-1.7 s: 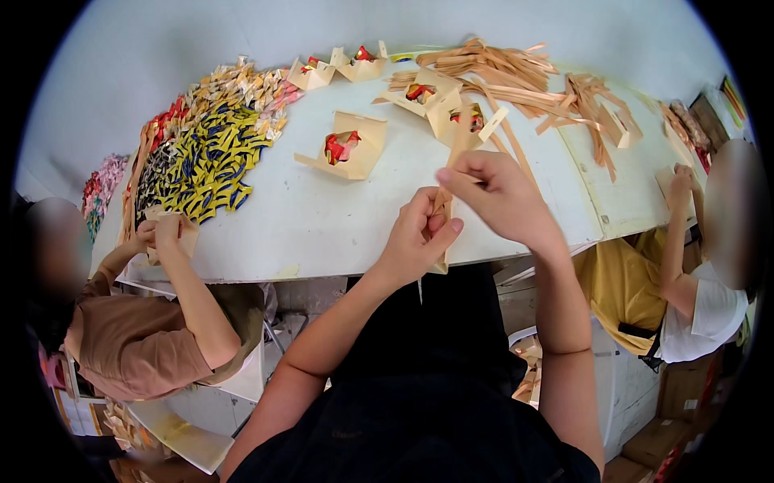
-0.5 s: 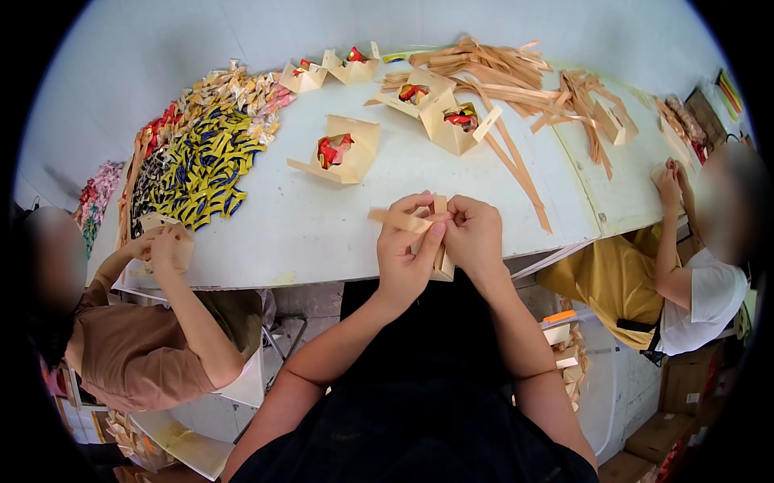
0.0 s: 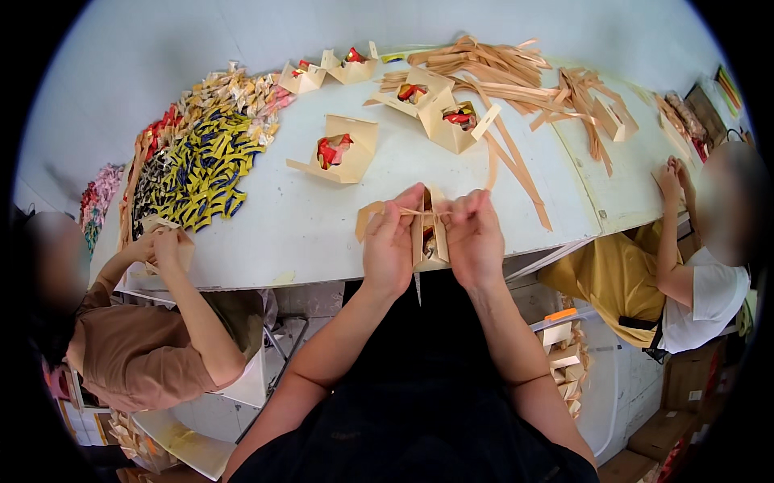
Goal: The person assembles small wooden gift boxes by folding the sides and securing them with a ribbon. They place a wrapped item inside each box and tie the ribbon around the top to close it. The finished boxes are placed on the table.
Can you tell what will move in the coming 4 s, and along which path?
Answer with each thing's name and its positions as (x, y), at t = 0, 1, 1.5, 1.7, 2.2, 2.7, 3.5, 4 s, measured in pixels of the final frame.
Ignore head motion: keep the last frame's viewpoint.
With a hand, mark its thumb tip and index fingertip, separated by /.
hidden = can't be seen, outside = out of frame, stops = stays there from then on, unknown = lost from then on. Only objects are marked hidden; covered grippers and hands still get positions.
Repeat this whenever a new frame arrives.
small beige gift box: (429, 235) (438, 226) (437, 235) (429, 237) (436, 252) (435, 249) hidden hidden
tan satin ribbon: (427, 213) (443, 220) (454, 217) (443, 222) (449, 237) (441, 231) hidden hidden
small beige gift box: (339, 152) (339, 152) (339, 152) (339, 152) (339, 152) (339, 152) (342, 150) (399, 228)
left hand: (385, 203)/(413, 197) (424, 246)/(427, 240) (442, 232)/(445, 227) (432, 225)/(417, 213) (436, 231)/(430, 219) (430, 229)/(434, 233) (330, 160)/(328, 176) (367, 204)/(371, 203)
right hand: (484, 192)/(467, 207) (454, 215)/(457, 215) (458, 198)/(464, 220) (447, 242)/(450, 242) (444, 242)/(445, 229) (438, 239)/(441, 231) (601, 424)/(602, 400) (444, 262)/(442, 248)

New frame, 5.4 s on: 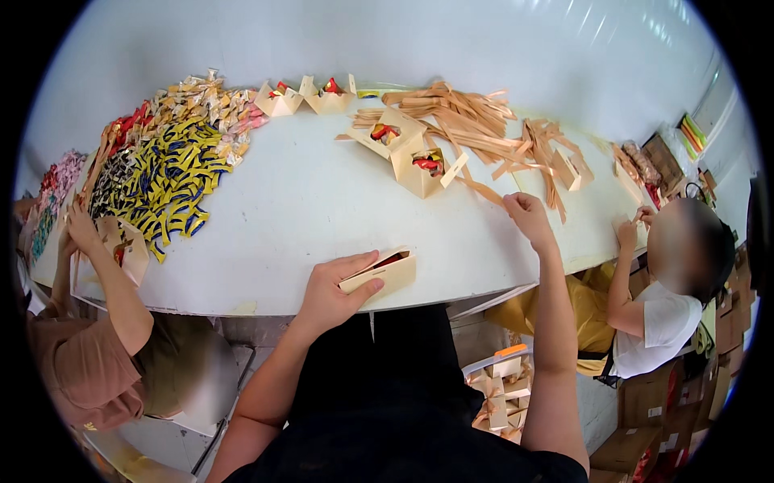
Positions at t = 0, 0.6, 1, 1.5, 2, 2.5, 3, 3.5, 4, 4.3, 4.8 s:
tan satin ribbon: (486, 192) (574, 133) (590, 198) (487, 283) (388, 272) (384, 265) (366, 262) (382, 235) (408, 251) (380, 229) (377, 280)
left hand: (379, 282)/(377, 254) (382, 281)/(381, 255) (377, 279)/(372, 254) (379, 280)/(376, 254) (381, 281)/(377, 257) (368, 262)/(371, 261) (258, 243)/(261, 250) (372, 245)/(387, 255) (390, 250)/(390, 258) (377, 246)/(391, 254) (381, 255)/(390, 262)
right hand: (505, 198)/(505, 209) (620, 121)/(610, 114) (631, 149)/(623, 126) (401, 277)/(404, 288) (386, 271)/(386, 279) (378, 272)/(392, 282) (376, 278)/(403, 284) (370, 279)/(394, 278) (406, 230)/(423, 252) (468, 185)/(440, 201) (388, 297)/(387, 291)

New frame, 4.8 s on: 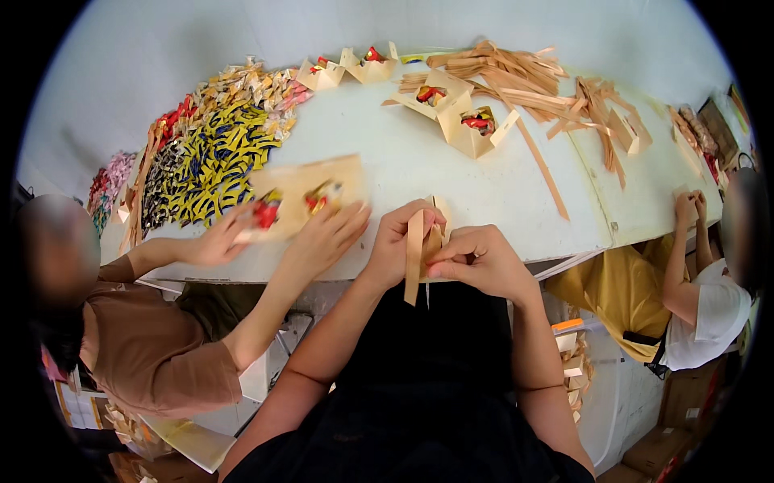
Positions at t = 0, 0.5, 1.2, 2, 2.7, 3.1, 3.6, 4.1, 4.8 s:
tan satin ribbon: (418, 242) (436, 241) (432, 241) (432, 240) (425, 230) (431, 223) (440, 223) (431, 237) (442, 249)
left hand: (430, 218)/(439, 225) (439, 230)/(446, 222) (430, 237)/(429, 222) (425, 234)/(424, 228) (415, 209)/(419, 212) (413, 211)/(426, 213) (356, 206)/(378, 238) (335, 202)/(358, 238) (438, 271)/(434, 257)
right hand: (435, 262)/(434, 255) (440, 229)/(447, 222) (437, 225)/(440, 223) (438, 228)/(439, 233) (432, 237)/(435, 234) (438, 211)/(432, 219) (488, 195)/(478, 200) (495, 203)/(482, 211) (463, 245)/(460, 227)

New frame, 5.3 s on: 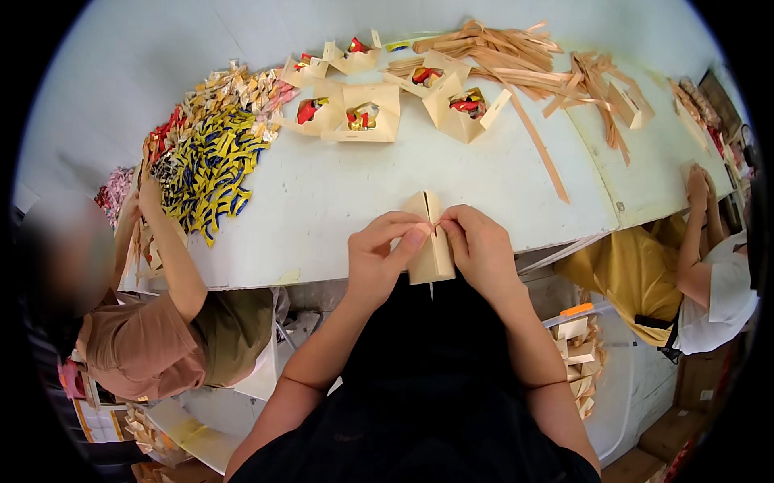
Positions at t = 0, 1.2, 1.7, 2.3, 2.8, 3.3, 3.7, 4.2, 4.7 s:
small beige gift box: (428, 239) (442, 244) (432, 245) (477, 250) hidden hidden hidden hidden hidden
tan satin ribbon: (434, 227) (446, 232) (447, 235) (481, 249) hidden hidden hidden hidden hidden
small beige gift box: (364, 115) (364, 115) (364, 115) (364, 115) (362, 116) (376, 171) (405, 191) (428, 226) (424, 224)
left hand: (419, 234)/(427, 229) (432, 224)/(422, 204) (437, 232)/(442, 226) (432, 229)/(438, 232) (372, 130)/(387, 151) (338, 179)/(340, 197) (370, 172)/(375, 159) (428, 217)/(440, 199) (438, 235)/(440, 201)
right hand: (447, 223)/(451, 221) (450, 239)/(449, 232) (441, 231)/(445, 224) (531, 245)/(525, 251) (595, 439)/(593, 426) (520, 299)/(519, 283) (449, 207)/(443, 192) (448, 224)/(449, 220) (447, 219)/(448, 209)

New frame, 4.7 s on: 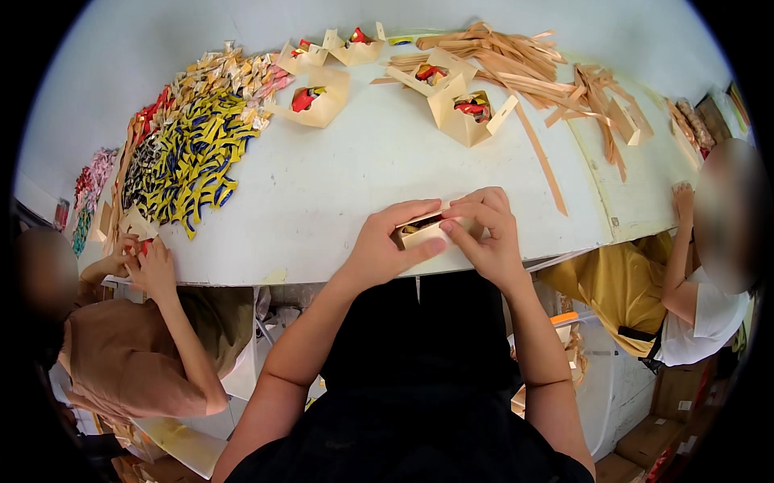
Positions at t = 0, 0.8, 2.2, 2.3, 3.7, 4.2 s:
small beige gift box: (426, 231) (438, 233) (442, 230) (442, 230) (443, 243) (442, 245)
tan satin ribbon: (539, 155) (539, 155) (462, 289) (460, 290) (451, 247) (417, 237)
left hand: (437, 241)/(440, 205) (432, 239)/(435, 211) (429, 240)/(429, 214) (428, 241)/(429, 214) (407, 226)/(414, 224) (359, 248)/(357, 258)
right hand: (447, 225)/(448, 214) (551, 190)/(566, 176) (454, 252)/(455, 243) (453, 252)/(453, 247) (425, 243)/(451, 251) (431, 243)/(457, 251)

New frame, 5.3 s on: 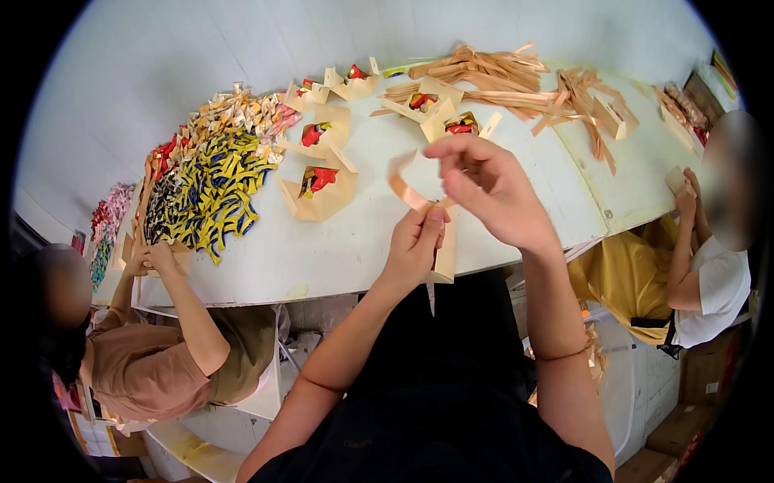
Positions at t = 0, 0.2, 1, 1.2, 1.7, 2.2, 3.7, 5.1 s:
tan satin ribbon: (414, 197) (408, 198) (430, 211) (433, 234) (431, 223) (436, 229) (432, 225) (445, 242)
left hand: (435, 212)/(448, 218) (432, 206)/(448, 217) (439, 213)/(450, 225) (451, 226)/(457, 223) (412, 212)/(432, 210) (376, 222)/(393, 226) (423, 227)/(425, 218) (434, 233)/(433, 220)
right hand: (443, 162)/(449, 183) (464, 181)/(472, 206) (446, 231)/(448, 227) (449, 224)/(454, 223) (446, 224)/(443, 225) (493, 204)/(488, 211) (435, 234)/(444, 241) (449, 245)/(450, 238)

